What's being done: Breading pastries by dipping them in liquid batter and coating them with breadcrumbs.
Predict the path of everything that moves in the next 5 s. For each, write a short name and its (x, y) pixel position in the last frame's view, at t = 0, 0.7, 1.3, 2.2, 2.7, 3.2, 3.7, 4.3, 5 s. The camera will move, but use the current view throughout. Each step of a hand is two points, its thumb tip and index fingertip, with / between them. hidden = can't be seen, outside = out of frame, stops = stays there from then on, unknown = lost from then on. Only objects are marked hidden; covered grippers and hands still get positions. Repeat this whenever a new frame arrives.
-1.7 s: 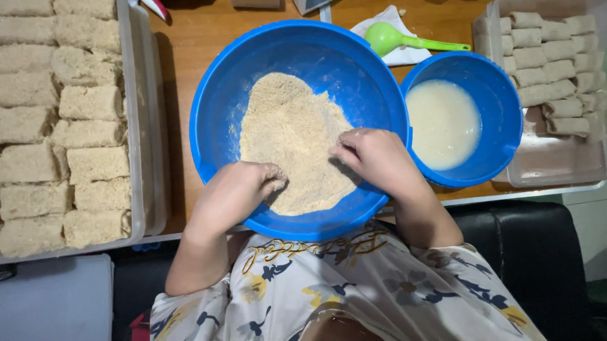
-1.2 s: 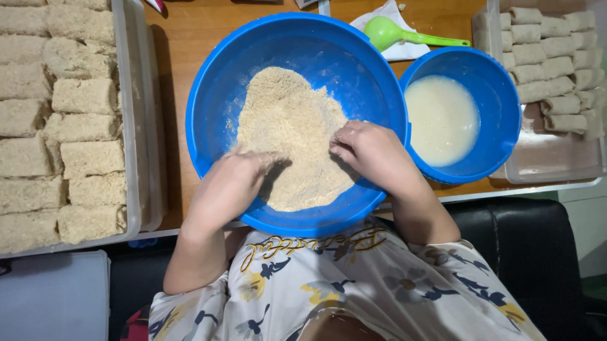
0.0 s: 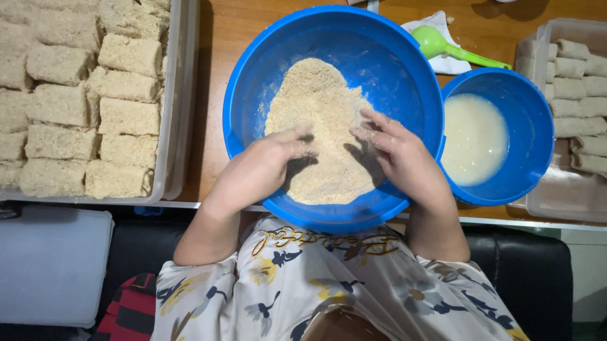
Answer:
rolled pastry: (590, 164) (590, 164) (590, 164) (590, 164) (603, 168) outside (482, 144) (461, 144) (463, 146)
left hand: (295, 158)/(317, 151) (312, 169)/(305, 162) (342, 152)/(358, 132) (583, 201)/(572, 206) (590, 194)/(573, 197) outside/(598, 169) (470, 148)/(482, 133) (441, 137)/(445, 132) (444, 150)/(451, 128)
right hand: (377, 149)/(353, 131) (365, 155)/(355, 141) (377, 157)/(371, 145) unknown

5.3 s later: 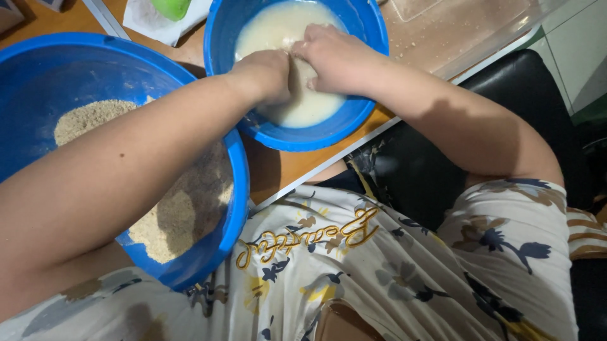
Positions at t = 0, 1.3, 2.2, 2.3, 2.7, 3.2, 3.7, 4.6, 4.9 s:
rolled pastry: (300, 62) (306, 31) (269, 68) (243, 74) outside outside outside stops
left hand: (282, 92)/(276, 75) (316, 48)/(318, 16) (309, 63)/(304, 30) (295, 66)/(290, 33) (144, 150)/(131, 124) (129, 164)/(115, 158) (112, 137)/(84, 127) (96, 125)/(87, 111) (95, 154)/(92, 146)
right hand: (310, 84)/(293, 49) (322, 38)/(313, 7) (323, 48)/(314, 21) (313, 56)/(304, 28) (166, 134)/(146, 109) (146, 152)/(135, 137) (133, 121)/(121, 98) (96, 109)/(98, 113) (106, 127)/(96, 126)

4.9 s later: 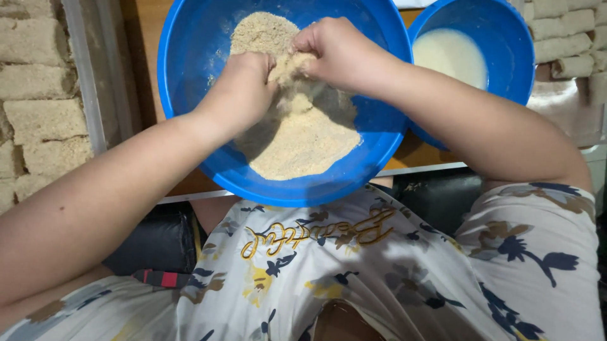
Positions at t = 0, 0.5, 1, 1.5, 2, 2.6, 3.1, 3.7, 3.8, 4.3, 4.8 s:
rolled pastry: (294, 100) (294, 100) (294, 100) (294, 100) hidden hidden hidden hidden hidden (288, 83) (294, 80)
left hand: (276, 85)/(275, 78) (271, 76)/(275, 78) (260, 19)/(220, 16) (259, 11)/(276, 27) (263, 72)/(263, 68) (258, 55)/(235, 52) (258, 41)/(259, 69) (254, 39)/(245, 47) (250, 46)/(226, 54) (273, 48)/(282, 68) (274, 59)/(267, 60)
right hand: (305, 70)/(297, 65) (301, 68)/(304, 70) (286, 17)/(294, 9) (265, 15)/(256, 28) (289, 60)/(287, 54) (305, 53)/(301, 29) (295, 41)/(298, 57) (305, 37)/(303, 45) (309, 39)/(318, 45) (289, 38)/(279, 52) (309, 69)/(288, 39)

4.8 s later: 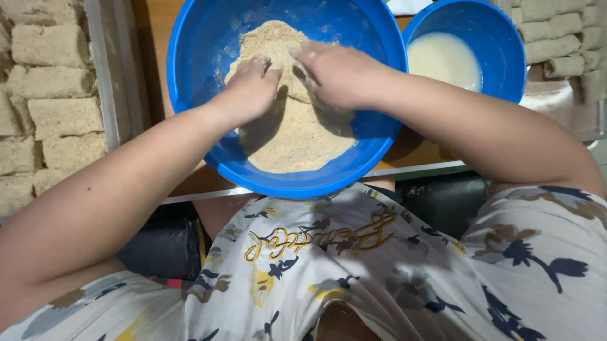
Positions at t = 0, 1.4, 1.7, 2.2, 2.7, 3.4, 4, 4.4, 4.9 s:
rolled pastry: (296, 87) (276, 90) (282, 90) (274, 81) (294, 93) (291, 98) (289, 86) stops
left hand: (278, 66)/(271, 68) (258, 109)/(247, 61) (254, 117)/(244, 74) (267, 106)/(259, 56) (260, 99)/(264, 59) (260, 94)/(257, 69) (255, 62)/(235, 34) (245, 22)/(243, 38) (257, 44)/(253, 45)
right hand: (311, 77)/(291, 48) (286, 95)/(274, 76) (290, 89)/(283, 78) (284, 96)/(268, 68) (302, 100)/(282, 86) (297, 91)/(295, 77) (276, 36)/(272, 44) (279, 30)/(274, 44) (282, 42)/(281, 37)

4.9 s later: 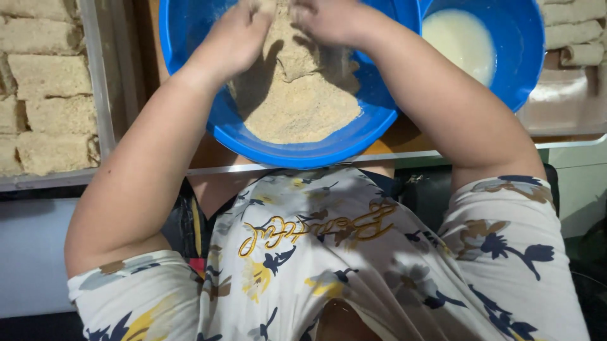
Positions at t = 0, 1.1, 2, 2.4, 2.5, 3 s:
rolled pastry: (298, 63) (298, 58) (308, 69) (314, 80) (315, 86) (319, 90)
left hand: (267, 12)/(262, 14) (262, 46)/(261, 27) (282, 91)/(291, 51) (283, 107)/(291, 64) (285, 108)/(294, 67) (306, 113)/(297, 63)
right hand: (293, 14)/(293, 8) (308, 59)/(289, 41) (322, 85)/(315, 49) (328, 99)/(324, 63) (328, 104)/(326, 68) (334, 106)/(332, 75)

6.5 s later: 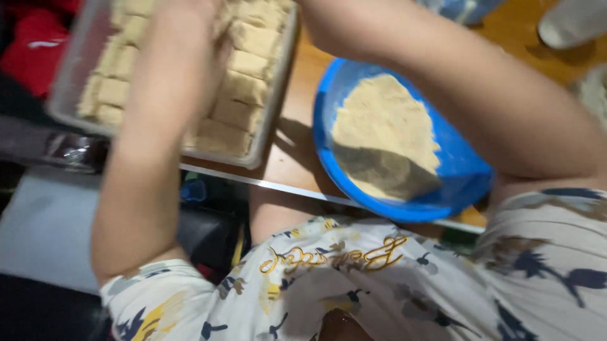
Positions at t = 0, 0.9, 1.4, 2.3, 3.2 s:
left hand: (227, 37)/(221, 13) (381, 177)/(390, 168) (383, 180)/(370, 178) (387, 187)/(377, 182) (381, 169)/(401, 153)
right hand: (310, 7)/(290, 6) (451, 189)/(437, 171) (447, 189)/(436, 174) (430, 190)/(434, 186) (441, 181)/(442, 175)

